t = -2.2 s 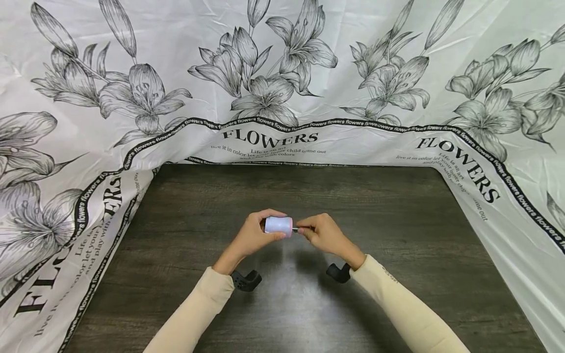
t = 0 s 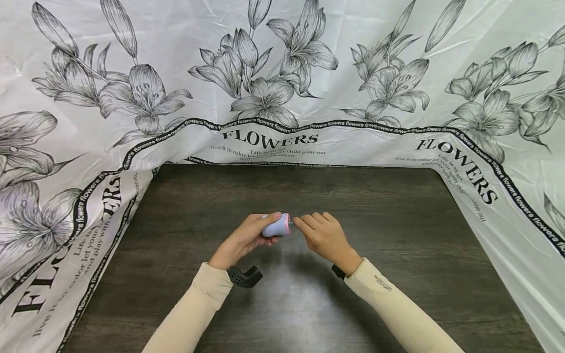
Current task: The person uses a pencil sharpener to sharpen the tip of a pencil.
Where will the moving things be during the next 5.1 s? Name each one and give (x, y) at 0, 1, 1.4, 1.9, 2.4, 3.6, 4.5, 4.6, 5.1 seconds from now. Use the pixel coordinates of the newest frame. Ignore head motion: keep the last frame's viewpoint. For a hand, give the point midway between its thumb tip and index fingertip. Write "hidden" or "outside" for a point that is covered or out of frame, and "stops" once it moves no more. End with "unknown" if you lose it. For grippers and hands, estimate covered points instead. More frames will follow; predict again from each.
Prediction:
right hand: (291, 222) (291, 222) (294, 225) (293, 226) (290, 232) (291, 225) (288, 234) (289, 232) (289, 223)

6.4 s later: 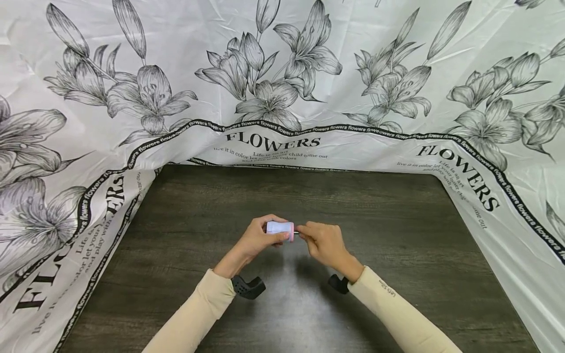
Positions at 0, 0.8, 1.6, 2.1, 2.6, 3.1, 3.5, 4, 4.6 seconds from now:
lavender and pink pencil sharpener: (280, 230) (278, 224) (276, 229) (279, 224) (278, 218) (276, 223) (279, 220) (277, 218) (276, 229)
teal pencil: (305, 233) (303, 225) (301, 227) (304, 226) (304, 219) (302, 222) (304, 224) (303, 220) (300, 228)
left hand: (282, 230) (280, 225) (275, 224) (280, 223) (279, 219) (274, 219) (280, 222) (278, 217) (276, 223)
right hand: (291, 233) (289, 226) (292, 225) (295, 225) (291, 217) (294, 219) (293, 224) (291, 219) (293, 225)

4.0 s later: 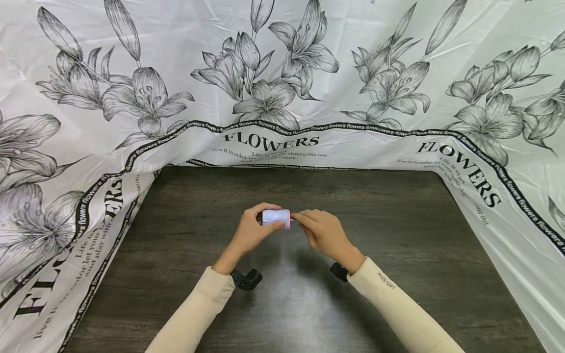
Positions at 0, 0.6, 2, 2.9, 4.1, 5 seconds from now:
lavender and pink pencil sharpener: (276, 219) (275, 230) (278, 227) (272, 224) (281, 231) (276, 229)
teal pencil: (302, 220) (299, 228) (303, 229) (298, 226) (305, 235) (301, 230)
left hand: (277, 217) (275, 224) (280, 223) (274, 221) (283, 233) (279, 224)
right hand: (290, 220) (291, 225) (291, 227) (290, 227) (289, 235) (290, 229)

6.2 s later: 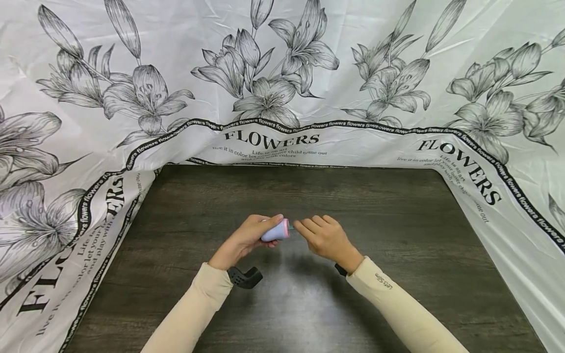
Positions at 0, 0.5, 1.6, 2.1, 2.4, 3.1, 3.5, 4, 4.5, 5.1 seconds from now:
lavender and pink pencil sharpener: (275, 230) (283, 228) (278, 228) (281, 228) (276, 224) (278, 227) (282, 232) (270, 224) (262, 225) (266, 232)
teal pencil: (300, 228) (306, 232) (302, 228) (306, 232) (301, 226) (304, 230) (306, 234) (304, 227) (317, 228) (327, 234)
left hand: (277, 224) (287, 231) (276, 222) (282, 231) (276, 221) (281, 230) (282, 236) (272, 224) (262, 224) (261, 230)
right hand: (293, 225) (291, 237) (293, 226) (292, 234) (289, 227) (289, 232) (293, 239) (299, 233) (310, 229) (322, 233)

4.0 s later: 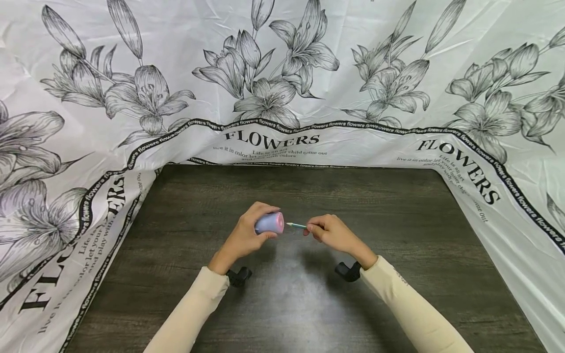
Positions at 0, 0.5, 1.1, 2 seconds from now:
teal pencil: (305, 227) (317, 227) (327, 233) (329, 238)
left hand: (272, 224) (263, 223) (261, 230) (263, 230)
right hand: (300, 232) (310, 229) (322, 232) (322, 233)

